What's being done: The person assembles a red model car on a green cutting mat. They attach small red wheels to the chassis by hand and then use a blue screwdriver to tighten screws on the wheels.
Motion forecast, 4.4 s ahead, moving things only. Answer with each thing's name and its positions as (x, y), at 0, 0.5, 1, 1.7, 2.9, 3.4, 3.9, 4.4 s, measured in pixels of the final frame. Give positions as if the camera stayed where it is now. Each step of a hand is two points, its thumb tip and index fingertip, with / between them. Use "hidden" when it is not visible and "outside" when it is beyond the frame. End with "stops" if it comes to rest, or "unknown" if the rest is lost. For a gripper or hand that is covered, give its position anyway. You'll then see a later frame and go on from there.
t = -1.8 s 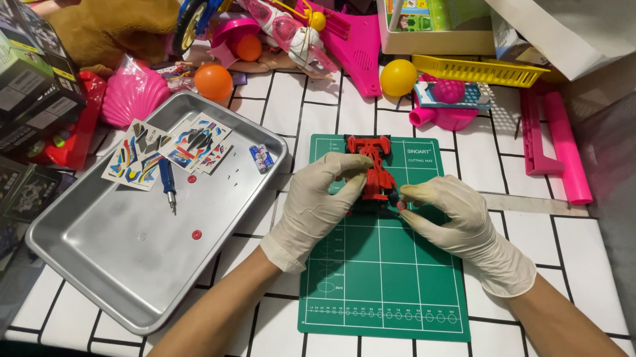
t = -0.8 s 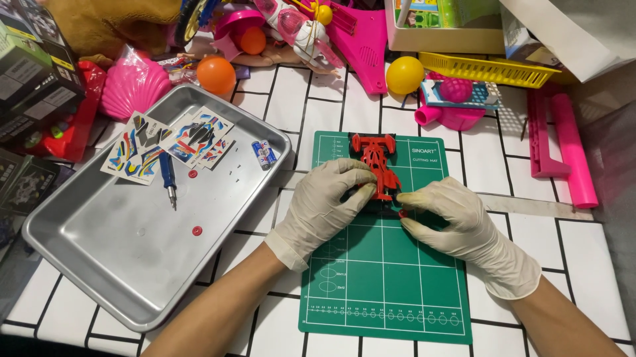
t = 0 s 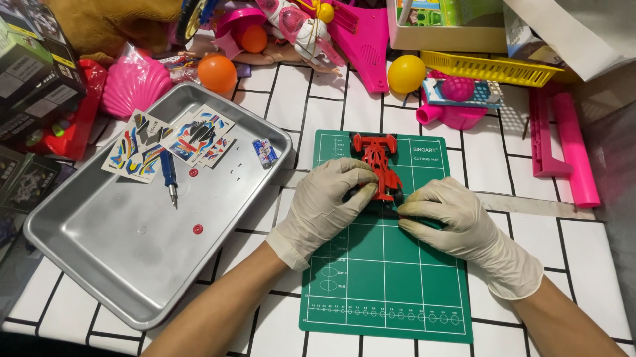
small red wheel: (198, 229) (198, 229) hidden hidden (402, 182) (412, 138) (397, 132) (396, 132)
left hand: (375, 184)/(377, 180) (378, 182)/(379, 178) (237, 203)/(246, 186) (199, 228)/(211, 205) (402, 183)/(407, 152) (380, 169)/(382, 154) (376, 173)/(384, 162) (378, 175)/(384, 164)
right hand: (400, 216)/(401, 212) (406, 205)/(406, 198) (413, 195)/(409, 194) (413, 195)/(408, 194) (398, 186)/(413, 160) (410, 142)/(414, 116) (397, 136)/(397, 116) (394, 136)/(392, 125)

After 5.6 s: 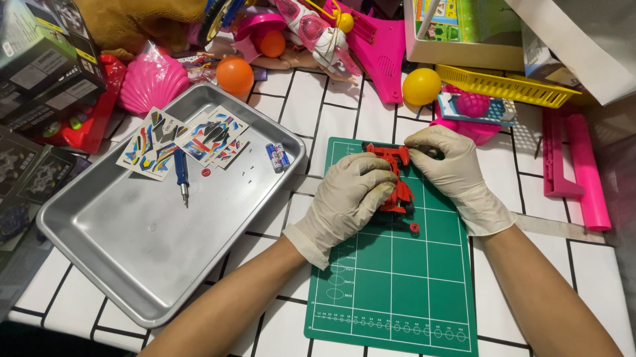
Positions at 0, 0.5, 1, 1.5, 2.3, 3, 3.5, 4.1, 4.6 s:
small red wheel: (206, 173) (206, 173) (206, 173) hidden hidden (366, 128) (365, 135) (366, 141) (365, 140)
left hand: (392, 187)/(398, 177) (393, 186)/(398, 178) (398, 185)/(402, 170) (215, 157)/(219, 144) (211, 152)/(220, 145) (364, 127)/(372, 117) (362, 130)/(371, 123) (361, 138)/(366, 133) (360, 136)/(365, 131)
right hand: (408, 151)/(404, 140) (412, 148)/(406, 137) (414, 145)/(410, 134) stops

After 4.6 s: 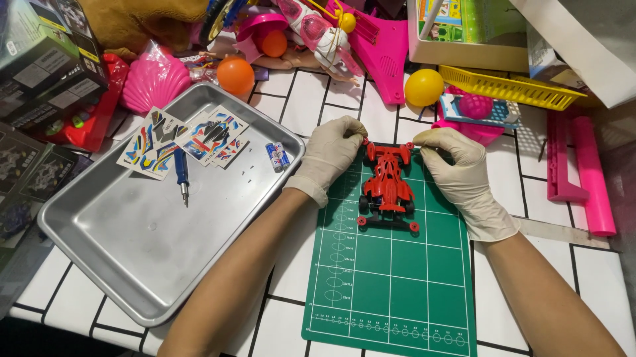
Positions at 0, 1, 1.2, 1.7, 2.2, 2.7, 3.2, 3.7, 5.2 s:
blue screwdriver: (182, 176) (182, 176) (182, 176) (182, 176) (182, 176) (182, 176) (182, 176) hidden (360, 124)
left hand: (361, 137)/(366, 132) (365, 139)/(367, 135) (365, 141)/(368, 133) (365, 138)/(367, 131) (365, 140)/(368, 133) (364, 138)/(369, 133) (376, 122)/(381, 109) (274, 107)/(276, 109) (351, 134)/(370, 110)
right hand: (420, 147)/(414, 142) (420, 146)/(414, 142) (419, 148)/(413, 142) (420, 146)/(414, 143) (420, 145)/(414, 143) (421, 147)/(414, 143) (421, 145)/(415, 141) (426, 147)/(417, 143) (420, 146)/(420, 129)

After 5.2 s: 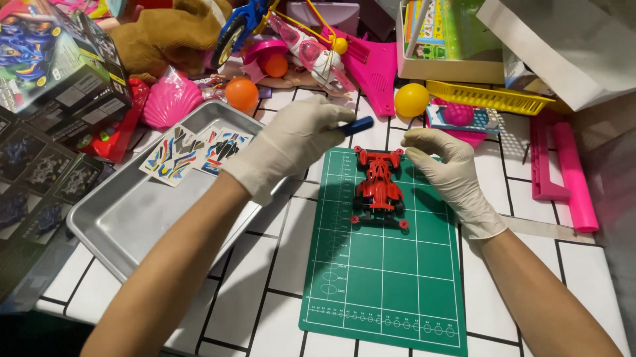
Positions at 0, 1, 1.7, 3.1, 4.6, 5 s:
blue screwdriver: (348, 129) (416, 135) (413, 137) (416, 159) (402, 165) (403, 165)
left hand: (340, 138)/(356, 116) (256, 167)/(258, 159) (260, 173)/(260, 164) (370, 170)/(363, 157) (363, 170)/(359, 166) (363, 169)/(359, 167)
right hand: (405, 149)/(404, 133) (417, 138)/(417, 126) (415, 140)/(415, 127) (412, 160)/(415, 146) (399, 164)/(403, 154) (395, 163)/(400, 156)

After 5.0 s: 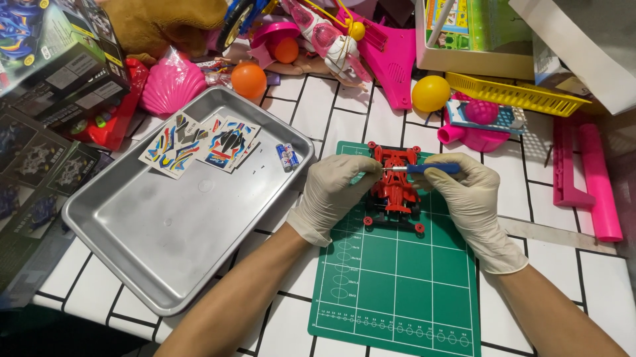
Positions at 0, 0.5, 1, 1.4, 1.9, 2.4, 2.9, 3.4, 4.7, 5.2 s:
blue screwdriver: (425, 168) (428, 167) (435, 163) (461, 170) (461, 211) (449, 215) (447, 217) (439, 220) stops
tiny screw: (384, 170) (386, 168) (392, 164) (416, 174) (425, 223) (422, 226) (422, 227) (420, 228) stops
left hand: (381, 169)/(378, 168) (384, 169)/(382, 166) (383, 163)/(383, 151) (388, 172)/(392, 163) (392, 186)/(404, 178) (394, 188)/(401, 186) stops
right hand: (417, 166)/(422, 158) (424, 162)/(425, 157) (440, 156)/(437, 152) (467, 166)/(479, 147) (463, 217)/(476, 176) (450, 222)/(461, 188) (445, 223)/(453, 194) (456, 222)/(445, 189) (441, 225)/(443, 200) (447, 223)/(451, 203)

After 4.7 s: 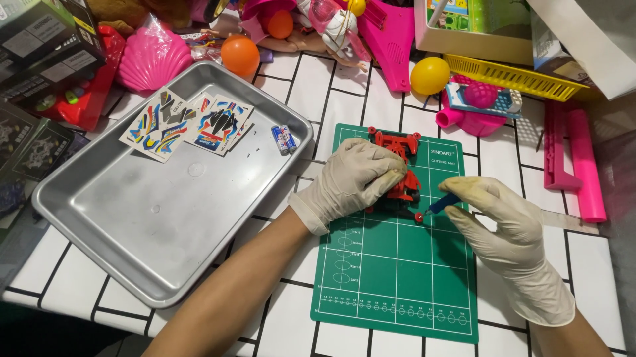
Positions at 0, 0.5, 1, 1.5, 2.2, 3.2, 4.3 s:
blue screwdriver: (442, 203) (445, 206) (445, 204) (447, 205) (450, 206) (454, 206) (472, 184)
left hand: (398, 174)/(403, 173) (397, 174)/(403, 173) (398, 175)/(404, 174) (398, 174)/(404, 173) (397, 174)/(404, 174) (399, 173)/(404, 173) (360, 100)/(382, 83)
right hand: (446, 210)/(450, 184) (452, 208)/(459, 188) (452, 210)/(454, 180) (450, 216)/(454, 180) (452, 216)/(458, 179) (450, 215)/(464, 178) (475, 186)/(486, 160)

